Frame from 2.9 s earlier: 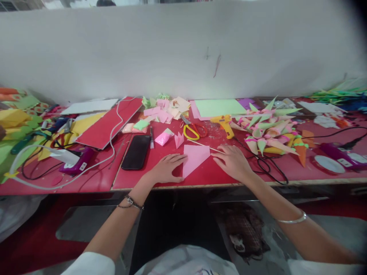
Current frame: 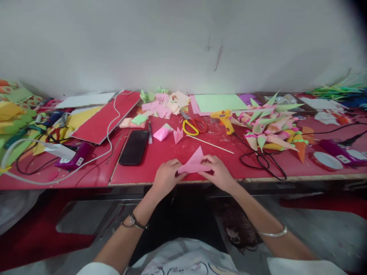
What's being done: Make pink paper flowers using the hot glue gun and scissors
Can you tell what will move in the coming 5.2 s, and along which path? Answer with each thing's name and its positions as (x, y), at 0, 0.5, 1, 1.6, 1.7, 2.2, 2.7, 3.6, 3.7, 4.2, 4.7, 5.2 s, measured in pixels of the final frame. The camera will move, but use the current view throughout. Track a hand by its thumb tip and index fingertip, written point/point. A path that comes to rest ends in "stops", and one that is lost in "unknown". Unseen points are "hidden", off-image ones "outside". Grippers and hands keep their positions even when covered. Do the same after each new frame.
pink folded paper sheet: (195, 163) (195, 162) (195, 162) (194, 161) (195, 162) (194, 162) (194, 162) (193, 161) (192, 159) (205, 159) stops
left hand: (186, 173)/(184, 172) (189, 173)/(183, 173) (179, 168)/(177, 162) (173, 177)/(184, 172) (172, 178)/(182, 173) (170, 179)/(181, 173) (165, 180)/(178, 174) (170, 163)/(187, 163) (175, 164)/(191, 164) (195, 163)/(195, 158) (196, 160)/(195, 151) (195, 159)/(196, 150)
right hand: (199, 171)/(196, 169) (198, 170)/(197, 168) (197, 166)/(201, 167) (198, 166)/(200, 160) (200, 166)/(199, 155) (210, 178)/(196, 172) (221, 178)/(207, 173) (201, 165)/(192, 166) (204, 161)/(197, 166) (209, 148)/(201, 152) (207, 151)/(202, 150) (210, 153)/(203, 152)

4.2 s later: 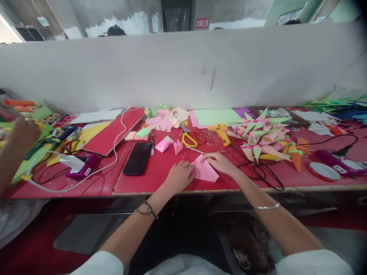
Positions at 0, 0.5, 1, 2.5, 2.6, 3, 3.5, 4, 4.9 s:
pink folded paper sheet: (204, 170) (204, 170) (204, 171) (197, 171) (195, 170) (194, 170) (193, 171) (188, 175) (195, 181)
pink paper strip: hidden hidden hidden (191, 156) (189, 154) (166, 137) hidden hidden hidden
left hand: (194, 174)/(194, 169) (195, 170)/(195, 162) (194, 170)/(195, 161) (194, 162)/(195, 164) (191, 160)/(192, 164) (166, 134)/(163, 140) unknown
right hand: (207, 159)/(199, 163) (205, 162)/(201, 160) (209, 164)/(202, 162) (201, 166)/(197, 157) (198, 165)/(195, 156) (201, 177)/(201, 164) (202, 177)/(199, 165) (203, 175)/(198, 175) (207, 189)/(200, 186)

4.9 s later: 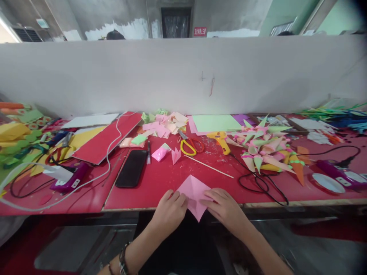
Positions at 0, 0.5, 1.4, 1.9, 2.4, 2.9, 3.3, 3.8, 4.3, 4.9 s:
pink folded paper sheet: (194, 195) (192, 187) (192, 187) (191, 187) (191, 187) (193, 185) (192, 188) (194, 188) (193, 193) (193, 198)
left hand: (184, 203)/(186, 201) (185, 193)/(182, 200) (181, 187)/(179, 191) (183, 190)/(181, 183) (177, 197)/(188, 184) (176, 198)/(187, 184) (175, 198)/(188, 183) (173, 197)/(185, 187) (186, 204)/(186, 199) (188, 187)/(182, 190)
right hand: (208, 204)/(200, 201) (202, 186)/(204, 193) (201, 183)/(204, 189) (202, 183)/(204, 188) (202, 183)/(200, 182) (187, 210)/(180, 199) (209, 205)/(204, 196) (221, 194)/(217, 194) (199, 201)/(193, 201) (195, 185)/(195, 189)

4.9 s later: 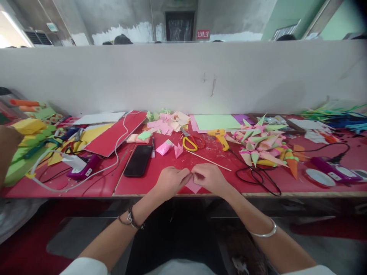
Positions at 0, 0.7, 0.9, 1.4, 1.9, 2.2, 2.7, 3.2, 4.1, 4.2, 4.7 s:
pink folded paper sheet: (193, 185) (187, 179) (187, 182) (196, 166) (184, 166) (186, 165) (194, 174) (191, 174) (184, 184) stops
left hand: (189, 175)/(183, 178) (185, 170)/(183, 172) (183, 169)/(180, 173) (166, 165)/(169, 167) (183, 172)/(185, 172) (182, 172)/(177, 178) (172, 168)/(181, 167) (182, 173)/(180, 176) (174, 177)/(172, 180) (178, 178)/(177, 179) (171, 174)/(170, 179)
right hand: (195, 175)/(195, 178) (192, 172)/(191, 175) (193, 172)/(194, 178) (207, 163)/(206, 169) (196, 170)/(195, 171) (191, 174)/(194, 156) (208, 167)/(204, 169) (205, 169)/(197, 160) (200, 174)/(197, 174) (191, 179)/(190, 181) (190, 176)/(195, 185)

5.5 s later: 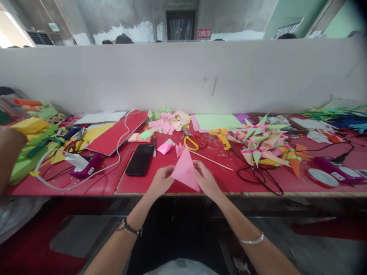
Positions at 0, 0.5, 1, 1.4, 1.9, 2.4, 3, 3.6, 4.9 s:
pink folded paper sheet: (185, 170) (188, 170) (180, 175) (185, 164) (187, 152) (186, 141) (187, 138) (187, 140) (185, 143)
left hand: (179, 172)/(180, 176) (174, 169)/(168, 179) (166, 165)/(164, 175) (169, 168)/(172, 174) (183, 157)/(182, 163) (184, 145)/(181, 149) (185, 143)/(185, 144) stops
right hand: (190, 170)/(189, 165) (200, 167)/(198, 155) (198, 179)/(193, 172) (202, 167)/(201, 171) (200, 155)/(202, 150) (187, 146)/(186, 146) (187, 142)/(186, 145) (187, 143)/(187, 148) (185, 148)/(183, 145)

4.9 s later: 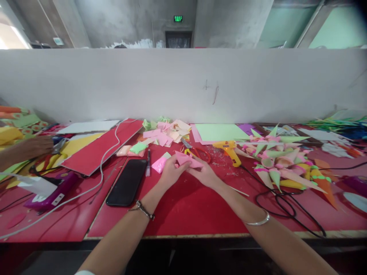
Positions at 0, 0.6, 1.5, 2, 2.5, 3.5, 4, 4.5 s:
left hand: (189, 161)/(187, 159) (187, 159)/(187, 159) (187, 162)/(179, 170) (187, 163)/(181, 170) (183, 157)/(179, 171) (182, 156)/(178, 172) (184, 158)/(181, 173) (189, 164)/(185, 178)
right hand: (187, 166)/(184, 162) (191, 161)/(189, 160) (193, 160)/(196, 166) (189, 163)/(193, 166) (190, 164)/(188, 160) (190, 167)/(187, 165) (191, 166)/(188, 162) (190, 163)/(193, 164)

